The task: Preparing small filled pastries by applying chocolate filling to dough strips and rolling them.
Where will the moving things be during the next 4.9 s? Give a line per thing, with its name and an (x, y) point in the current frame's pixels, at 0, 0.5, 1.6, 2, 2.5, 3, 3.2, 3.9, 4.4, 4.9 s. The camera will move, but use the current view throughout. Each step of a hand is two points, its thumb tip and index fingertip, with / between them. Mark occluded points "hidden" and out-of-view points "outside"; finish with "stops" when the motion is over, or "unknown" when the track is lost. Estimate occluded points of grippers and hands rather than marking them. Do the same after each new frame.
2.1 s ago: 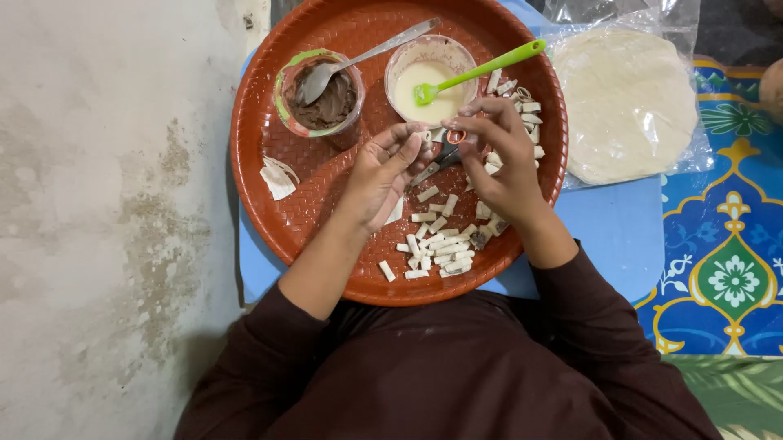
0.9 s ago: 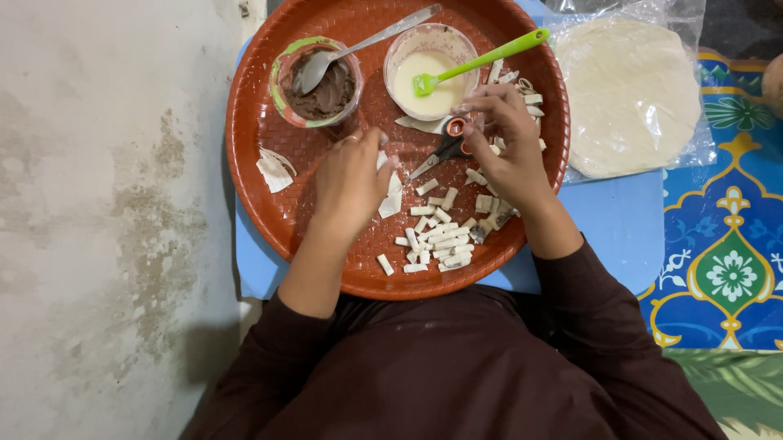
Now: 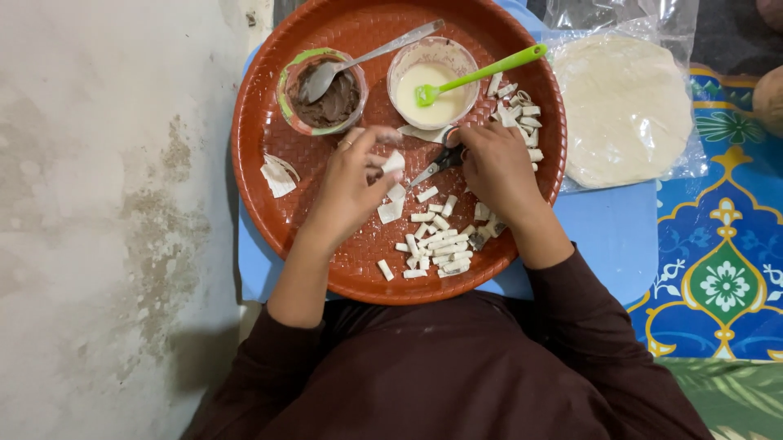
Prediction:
long rectangular dough strip: (394, 175) (405, 209) stops
thin dough scrap: hidden hidden (510, 131) (510, 131) (510, 131) (510, 131) (510, 131) (510, 131) (510, 131) (486, 146)
left hand: (399, 173)/(398, 136) (405, 164)/(405, 133) (213, 164)/(240, 156) (209, 164)/(243, 157) (199, 172)/(237, 167) (206, 172)/(244, 173) (206, 171)/(242, 179) (217, 166)/(243, 155) (400, 158)/(398, 122) (479, 167)/(478, 120)
right hand: (471, 158)/(455, 147) (472, 158)/(458, 142) (608, 163)/(681, 147) (612, 162)/(684, 138) (635, 168)/(710, 137) (634, 165)/(706, 143) (655, 161)/(722, 144) (638, 151)/(723, 137) (538, 151)/(534, 138) (507, 150)/(500, 145)

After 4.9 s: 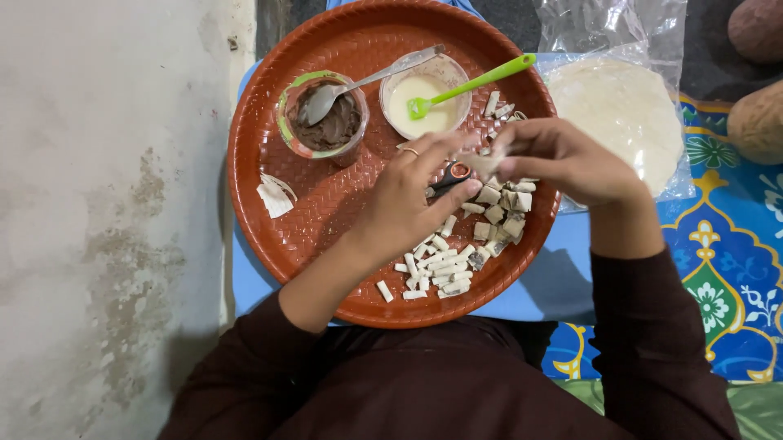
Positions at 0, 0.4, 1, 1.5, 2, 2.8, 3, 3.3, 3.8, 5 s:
metal spoon: (360, 83) (360, 83) (360, 83) (360, 83) (360, 83) (360, 70) (342, 76) (348, 79) (366, 75) (413, 53)
pointed dough strip: (426, 155) (426, 155) (426, 155) (425, 155) (435, 179) (406, 159) (401, 159) (392, 149) (398, 152) (406, 162)
thin dough scrap: (482, 163) (328, 200) (282, 200) stops
left hand: (478, 185)/(477, 140) (333, 203)/(345, 196) (277, 205)/(285, 193) (404, 202)/(403, 186) (430, 178)/(442, 156) (406, 171)/(412, 162) (410, 165)/(409, 163) (399, 163)/(403, 156) (400, 165)/(402, 159) (405, 176)/(402, 149)
right hand: (503, 167)/(496, 162) (472, 153)/(474, 145) (448, 166)/(458, 145) (440, 171)/(448, 161) (446, 174)/(443, 169) (389, 61)/(393, 36) (347, 76)/(347, 64) (356, 78)/(371, 67) (365, 57)/(378, 50) (459, 17)/(454, 6)

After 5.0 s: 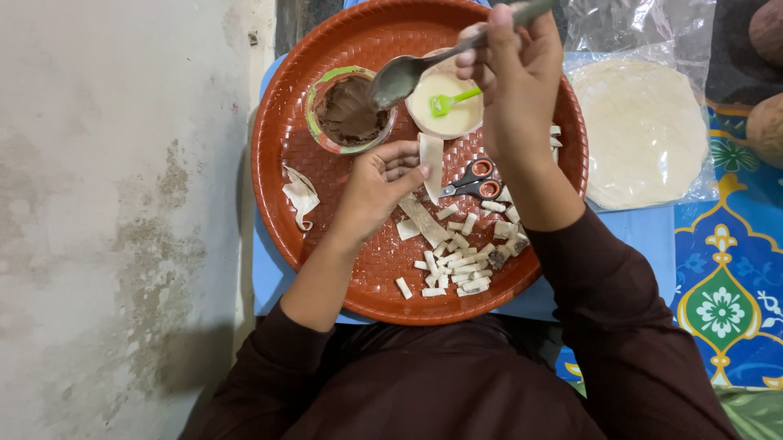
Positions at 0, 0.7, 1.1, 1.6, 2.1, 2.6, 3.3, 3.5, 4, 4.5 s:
metal spoon: (447, 54) (497, 145) (497, 148) (508, 100) (390, 81) stops
right hand: (498, 19)/(492, 8) (547, 134)/(550, 126) (546, 129)/(549, 125) (565, 87)/(575, 84) (415, 77)/(433, 62) (455, 172)/(453, 168) (447, 191)/(448, 191) (448, 171)/(457, 169) (444, 164)/(458, 159) (450, 175)/(448, 178)

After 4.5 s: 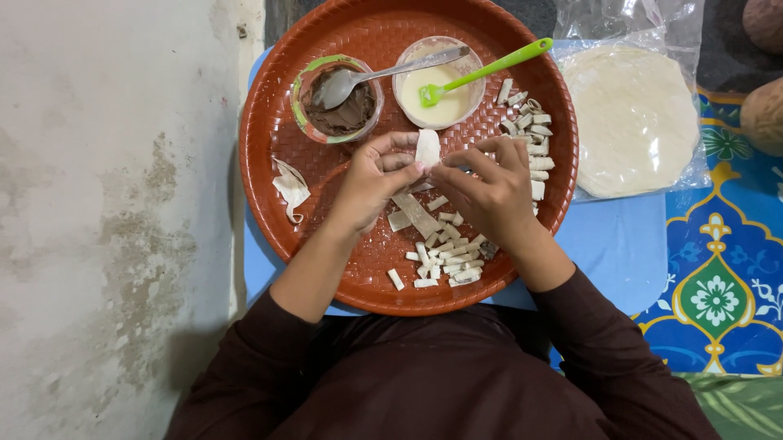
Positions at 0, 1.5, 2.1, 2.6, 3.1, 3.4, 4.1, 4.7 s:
pointed dough strip: (427, 150) (427, 167) stops
left hand: (424, 166)/(418, 137) (416, 176)/(420, 125) (420, 177)/(415, 122) (417, 174)/(418, 124) (418, 175)/(420, 122) (418, 173)/(417, 121) (431, 180)/(419, 108) (424, 173)/(406, 108)
right hand: (441, 167)/(438, 170) (439, 181)/(443, 180) (437, 179)/(439, 175) (441, 171)/(441, 175) (446, 165)/(443, 170) (441, 171)/(438, 169) (448, 161)/(443, 159) (450, 168)/(463, 137)

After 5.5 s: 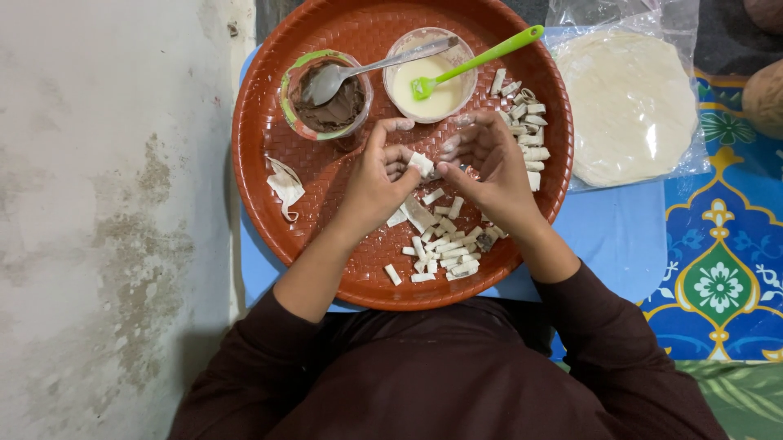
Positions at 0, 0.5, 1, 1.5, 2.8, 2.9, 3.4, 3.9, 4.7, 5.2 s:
green silicone brush: (476, 61) (476, 61) (462, 56) (498, 52) (491, 56) (495, 51) (487, 58) (478, 56) stops
pointed dough strip: (420, 164) (441, 148) (425, 128) (420, 123) (417, 124) (417, 124) (416, 125) (419, 128) stops
left hand: (413, 172)/(406, 125) (433, 157)/(439, 138) (418, 140)/(404, 113) (414, 134)/(398, 113) (411, 133)/(396, 125) (411, 133)/(396, 125) (411, 133)/(397, 128) (416, 136)/(401, 127) (418, 135)/(401, 125) (413, 142)/(398, 120)
right hand: (438, 166)/(458, 119) (484, 71)/(487, 46) (475, 53)/(474, 44) (551, 21)/(533, 28) (522, 24)/(509, 21) (539, 19)/(523, 15) (520, 24)/(506, 26) (508, 50)/(556, 6) (437, 136)/(436, 134) (441, 128)/(440, 128)

